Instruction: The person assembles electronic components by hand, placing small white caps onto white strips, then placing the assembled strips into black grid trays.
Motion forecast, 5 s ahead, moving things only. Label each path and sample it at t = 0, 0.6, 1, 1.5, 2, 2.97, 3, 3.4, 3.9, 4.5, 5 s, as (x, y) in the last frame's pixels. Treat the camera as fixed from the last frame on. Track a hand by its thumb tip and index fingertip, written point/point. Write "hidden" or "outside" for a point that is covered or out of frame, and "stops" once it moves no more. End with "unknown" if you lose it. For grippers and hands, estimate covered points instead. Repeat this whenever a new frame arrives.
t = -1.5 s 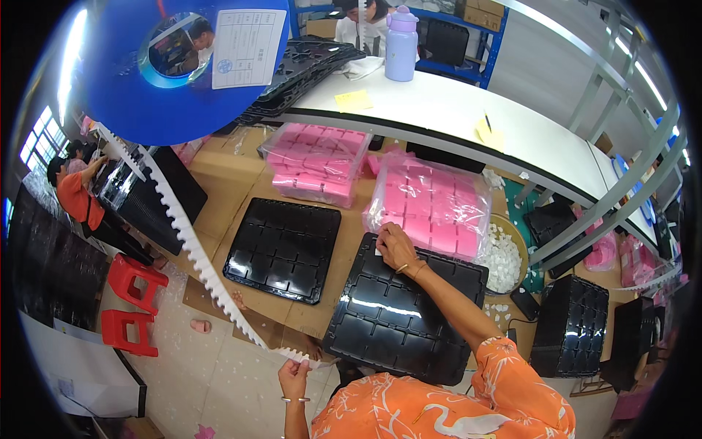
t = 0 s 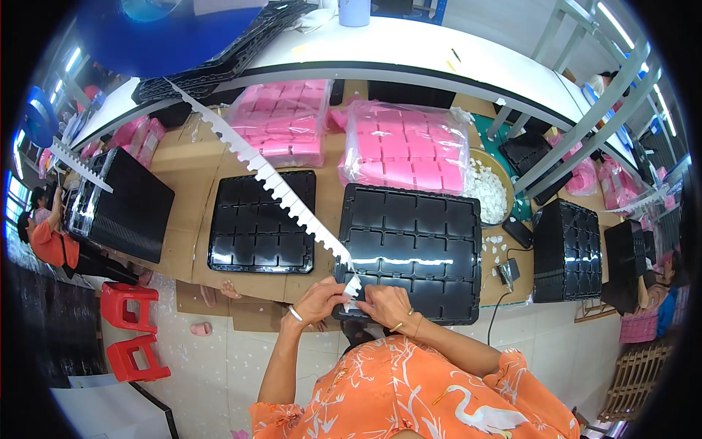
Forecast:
long white notched strip: (269, 181) (211, 232) (224, 225) (269, 218) (210, 250) (245, 252) (244, 253) (237, 263) (237, 265) (242, 259) (244, 266)
small white tab: hidden hidden hidden hidden (460, 312) (460, 312) (460, 311) (459, 312) (457, 311) (456, 312) (439, 336)
left hand: (345, 299)/(345, 296) (342, 298)/(338, 296) (337, 291)/(338, 285) (360, 301)/(360, 297) (326, 342)/(324, 340) (380, 323)/(376, 322) (382, 322)/(378, 321) (386, 320)/(383, 319) (386, 320)/(384, 319) stops
right hand: (359, 304)/(373, 299) (353, 301)/(358, 298) (368, 318)/(367, 307) (382, 310)/(384, 308) (461, 309)/(464, 307) (463, 311)/(465, 308) (465, 309)/(467, 306) (462, 309)/(464, 306) (457, 314)/(461, 305) (458, 309)/(460, 306) (440, 341)/(438, 340)

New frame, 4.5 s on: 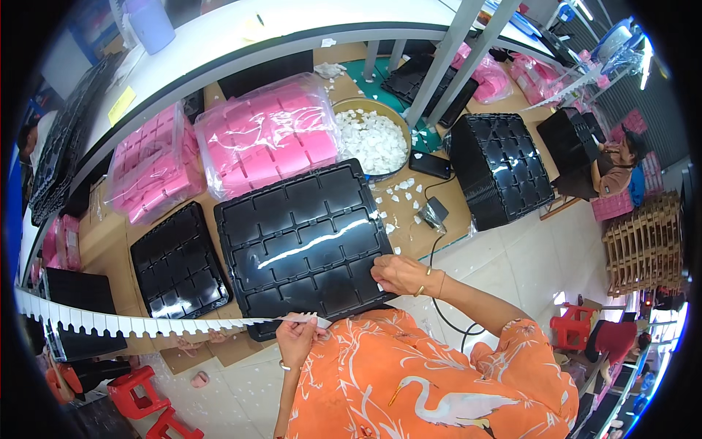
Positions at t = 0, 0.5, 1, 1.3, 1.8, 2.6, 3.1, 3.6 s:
long white notched strip: (159, 326) (162, 331) (155, 306) (164, 303) (159, 315) (141, 354) (138, 322) (140, 289)
small white tab: (381, 286) (365, 324) (341, 302) (334, 297) (336, 293) (347, 184) (348, 182) (334, 263)
left hand: (313, 318)/(312, 318) (311, 321)/(311, 320) (319, 315)/(316, 312) (323, 314)/(322, 309) (305, 307)/(301, 307) (256, 340)/(235, 327) (226, 349)/(224, 345) (227, 352)/(213, 350)
right hand: (382, 282)/(382, 278) (368, 329)/(367, 327) (338, 305)/(329, 299) (326, 310)/(326, 304) (329, 303)/(329, 298) (348, 179)/(347, 177) (348, 176)/(347, 174) (332, 257)/(332, 261)

